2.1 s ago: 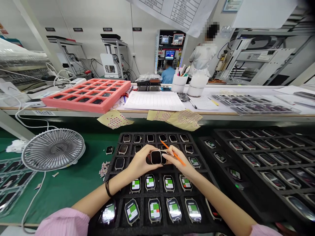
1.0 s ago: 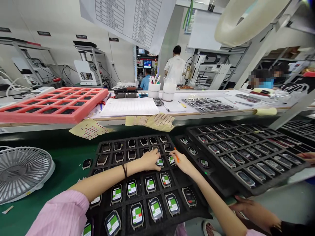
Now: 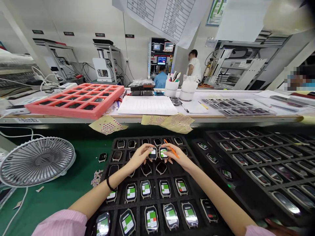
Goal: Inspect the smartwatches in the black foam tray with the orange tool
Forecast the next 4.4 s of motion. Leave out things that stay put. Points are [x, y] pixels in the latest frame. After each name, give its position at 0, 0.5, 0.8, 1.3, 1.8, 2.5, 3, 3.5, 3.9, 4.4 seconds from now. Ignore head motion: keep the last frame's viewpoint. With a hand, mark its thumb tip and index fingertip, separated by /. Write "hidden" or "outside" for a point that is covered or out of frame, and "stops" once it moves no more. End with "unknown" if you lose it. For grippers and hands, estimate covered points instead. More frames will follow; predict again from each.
left hand: [154, 148]/[155, 147] [155, 151]/[155, 149] [155, 151]/[155, 148] [154, 149]/[156, 149] [157, 156]/[155, 148] [156, 154]/[155, 147] [155, 150]/[155, 152] [157, 157]/[156, 148] [154, 150]/[153, 151] [155, 153]/[154, 148]
right hand: [163, 151]/[161, 147] [165, 153]/[161, 147] [165, 152]/[162, 147] [167, 151]/[163, 148] [164, 156]/[162, 147] [164, 155]/[162, 147] [165, 151]/[162, 149] [164, 153]/[162, 148] [166, 151]/[162, 150] [163, 159]/[160, 149]

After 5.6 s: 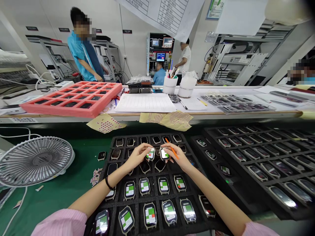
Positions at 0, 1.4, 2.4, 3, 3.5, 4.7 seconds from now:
left hand: [153, 148]/[153, 149] [152, 149]/[152, 149] [153, 150]/[153, 147] [153, 150]/[153, 146] [153, 150]/[152, 148] [155, 155]/[154, 144]
right hand: [163, 149]/[161, 148] [163, 150]/[161, 148] [161, 156]/[161, 148] [164, 150]/[161, 147] stops

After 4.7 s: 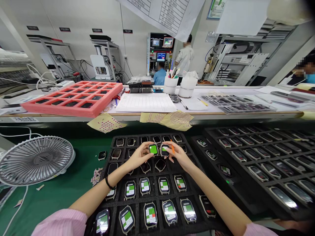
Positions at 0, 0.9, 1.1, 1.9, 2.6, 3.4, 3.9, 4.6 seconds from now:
orange stick tool: [173, 149] [166, 153] [165, 152] [167, 157] [168, 161] [185, 153] [185, 154] [179, 158]
smartwatch body: [154, 149] [153, 157] [152, 158] [153, 160] [152, 160] [148, 157] [148, 158] [150, 159]
smartwatch body: [165, 150] [160, 156] [160, 158] [160, 160] [160, 158] [157, 157] [157, 158] [159, 159]
left hand: [155, 155]/[154, 144] [154, 160]/[158, 150] [156, 162]/[160, 151] [161, 168]/[162, 153] [158, 163]/[163, 152] [159, 163]/[158, 150] stops
right hand: [166, 149]/[162, 144] [159, 153]/[155, 146] [158, 159]/[155, 146] [161, 161]/[155, 155] [155, 163]/[156, 160] [186, 142]/[174, 156] [186, 144]/[174, 158] [179, 148]/[167, 162]

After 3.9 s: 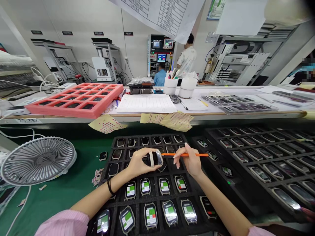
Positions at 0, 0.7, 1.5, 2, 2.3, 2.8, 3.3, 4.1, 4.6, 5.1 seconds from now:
orange stick tool: [185, 155] [179, 158] [170, 155] [172, 154] [171, 154] [171, 155] [183, 149] [197, 170] [230, 214] [188, 197]
black foam tray: [155, 185] [155, 185] [155, 185] [155, 185] [155, 185] [155, 185] [155, 185] [155, 185] [155, 185] [154, 175]
smartwatch body: [149, 159] [151, 159] [152, 158] [153, 157] [153, 157] [153, 157] [153, 157] [176, 164] [172, 160] [172, 160]
smartwatch body: [157, 158] [159, 159] [159, 157] [161, 156] [161, 156] [161, 155] [172, 153] [190, 163] [186, 160] [186, 160]
left hand: [159, 165]/[158, 152] [160, 165]/[160, 152] [159, 165]/[159, 149] [158, 165]/[157, 142] [159, 165]/[156, 141] [158, 163]/[157, 143] [158, 165]/[161, 150] [174, 184]/[179, 170] [93, 190]/[101, 177] [89, 204]/[98, 190]
right hand: [186, 144]/[174, 158] [179, 149]/[167, 163] [158, 157]/[167, 156] [161, 156]/[170, 156] [160, 161]/[169, 156] [163, 160]/[170, 156] [174, 150]/[183, 152] [189, 169]/[197, 174] [220, 210]/[226, 213] unknown

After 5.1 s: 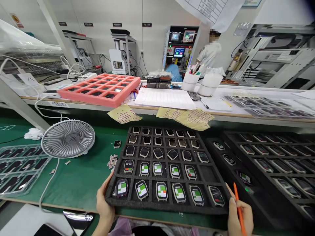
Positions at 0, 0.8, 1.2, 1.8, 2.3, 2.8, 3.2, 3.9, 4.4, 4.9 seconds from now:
orange stick tool: [200, 194] [147, 166] [145, 164] [151, 161] [153, 164] stops
smartwatch body: [128, 167] [125, 167] [123, 164] [117, 165] [118, 167] [118, 169] [117, 169] [119, 170] [119, 169] [119, 168]
smartwatch body: [145, 168] [141, 169] [138, 168] [136, 167] [136, 168] [136, 169] [134, 169] [137, 170] [135, 169] [136, 168]
left hand: [107, 182]/[114, 172] [134, 166]/[134, 160] [131, 171]/[135, 157] [130, 167]/[133, 156] [130, 166]/[134, 157] [129, 164]/[134, 159] [131, 166]/[135, 159] [128, 163]/[135, 159] [129, 167]/[134, 157] [131, 167]/[134, 156]

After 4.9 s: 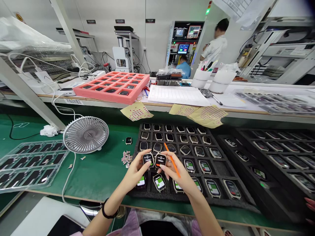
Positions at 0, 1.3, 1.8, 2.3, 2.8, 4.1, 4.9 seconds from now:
smartwatch body: [160, 161] [164, 164] [164, 163] [163, 164] [168, 163] [163, 162] [165, 163]
left hand: [150, 161]/[151, 151] [151, 161]/[155, 157] [150, 159]/[153, 152] [153, 163]/[154, 158] [152, 163]/[153, 151] [155, 169]/[153, 154] [153, 164]/[154, 151]
right hand: [161, 164]/[161, 155] [163, 159]/[162, 158] [162, 166]/[163, 157] [165, 160]/[162, 157] [165, 158]/[165, 158] [163, 169]/[162, 156] [169, 157]/[164, 155]

